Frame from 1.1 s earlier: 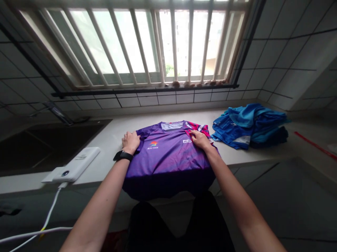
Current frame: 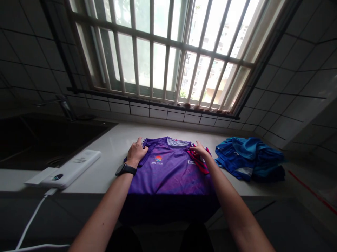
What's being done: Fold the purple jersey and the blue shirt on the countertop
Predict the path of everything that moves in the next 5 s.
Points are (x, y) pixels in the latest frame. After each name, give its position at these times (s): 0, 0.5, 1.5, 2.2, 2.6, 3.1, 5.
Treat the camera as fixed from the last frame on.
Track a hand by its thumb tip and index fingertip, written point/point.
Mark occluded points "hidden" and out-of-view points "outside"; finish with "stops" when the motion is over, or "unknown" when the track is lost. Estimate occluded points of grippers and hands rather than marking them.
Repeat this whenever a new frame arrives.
purple jersey: (170, 174) (171, 174) (171, 177) (170, 184) (169, 183) (169, 184) (171, 179)
left hand: (145, 146)/(141, 137) (140, 147)/(146, 140) (142, 147)/(147, 143) (149, 177)/(151, 166) (149, 170)/(149, 170) (146, 169)/(149, 169) (144, 165)/(152, 162)
right hand: (189, 148)/(190, 146) (185, 147)/(185, 147) (185, 163)/(185, 165) (186, 164)/(186, 166) (185, 174)/(190, 172) (189, 177)/(189, 174) (202, 167)/(196, 165)

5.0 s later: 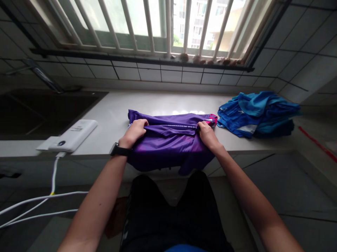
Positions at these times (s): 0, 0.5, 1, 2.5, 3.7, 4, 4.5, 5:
purple jersey: (170, 141) (172, 138) (172, 135) (171, 138) (171, 137) (168, 139) (171, 136) (171, 134)
left hand: (141, 131)/(149, 127) (145, 123)/(151, 120) (149, 117)/(152, 115) (139, 157)/(150, 151) (132, 148)/(144, 135) (130, 136)/(141, 130) (126, 117)/(126, 114) (141, 121)/(134, 117)
right hand: (201, 129)/(194, 128) (200, 120)/(194, 121) (198, 114)/(192, 113) (208, 154)/(199, 148) (211, 143)/(202, 137) (215, 126)/(213, 123) (213, 117)/(217, 116) (207, 116)/(208, 109)

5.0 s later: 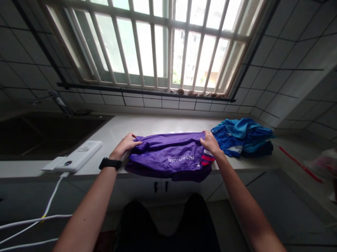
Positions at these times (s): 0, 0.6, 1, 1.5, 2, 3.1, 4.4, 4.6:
purple jersey: (170, 154) (167, 154) (169, 155) (169, 156) (168, 156) (168, 153) (173, 155) (175, 159)
left hand: (142, 142)/(136, 139) (151, 163)/(151, 165) (149, 174)/(157, 164) (148, 171)/(148, 173) (155, 172)/(157, 166) (136, 149)/(136, 148) (142, 171)/(150, 171) (146, 175)/(149, 170)
right hand: (200, 138)/(201, 132) (199, 157)/(200, 161) (207, 175)/(208, 181) (219, 168)/(221, 171) (212, 155)/(211, 159) (192, 160)/(191, 156) (177, 177)/(169, 174) (186, 178)/(180, 175)

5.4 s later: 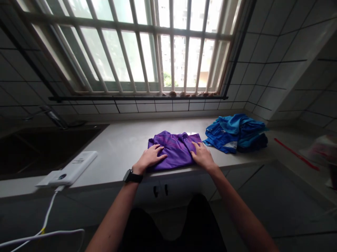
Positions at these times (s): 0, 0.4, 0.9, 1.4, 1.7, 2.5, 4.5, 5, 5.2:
purple jersey: (175, 150) (176, 149) (174, 150) (170, 149) (165, 156) (179, 151) (127, 145) stops
left hand: (165, 155)/(163, 148) (160, 151)/(160, 148) (159, 151)/(158, 150) (154, 157)/(152, 157) (153, 177)/(150, 172) (166, 143)/(170, 128) (161, 140)/(165, 141) (165, 145)/(170, 145) (164, 145)/(170, 145)
right hand: (192, 150)/(193, 142) (204, 136)/(202, 137) (190, 138)/(190, 136) (162, 179)/(158, 165) (171, 172)/(165, 175) (204, 151)/(204, 153) unknown

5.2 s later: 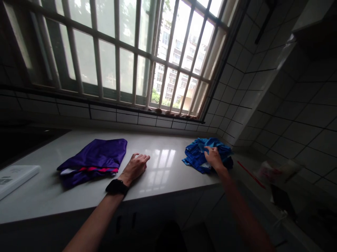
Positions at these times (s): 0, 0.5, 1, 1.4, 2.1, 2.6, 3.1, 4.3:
blue shirt: (204, 154) (205, 149) (180, 131) (159, 171) (164, 162) (158, 174) (160, 170) (158, 169)
left hand: (143, 163)/(149, 163) (142, 162)/(148, 161) (151, 167)/(151, 160) (144, 160)/(145, 155) (146, 158)/(146, 156) (148, 160)/(147, 152) (146, 162)/(148, 163) (135, 152)/(137, 151)
right hand: (204, 153)/(203, 149) (214, 123)/(211, 120) (188, 114)/(185, 101) (158, 150)/(163, 159) (186, 134)/(186, 132) (176, 152)/(175, 146) (189, 151)/(185, 145) (171, 171)/(172, 167)

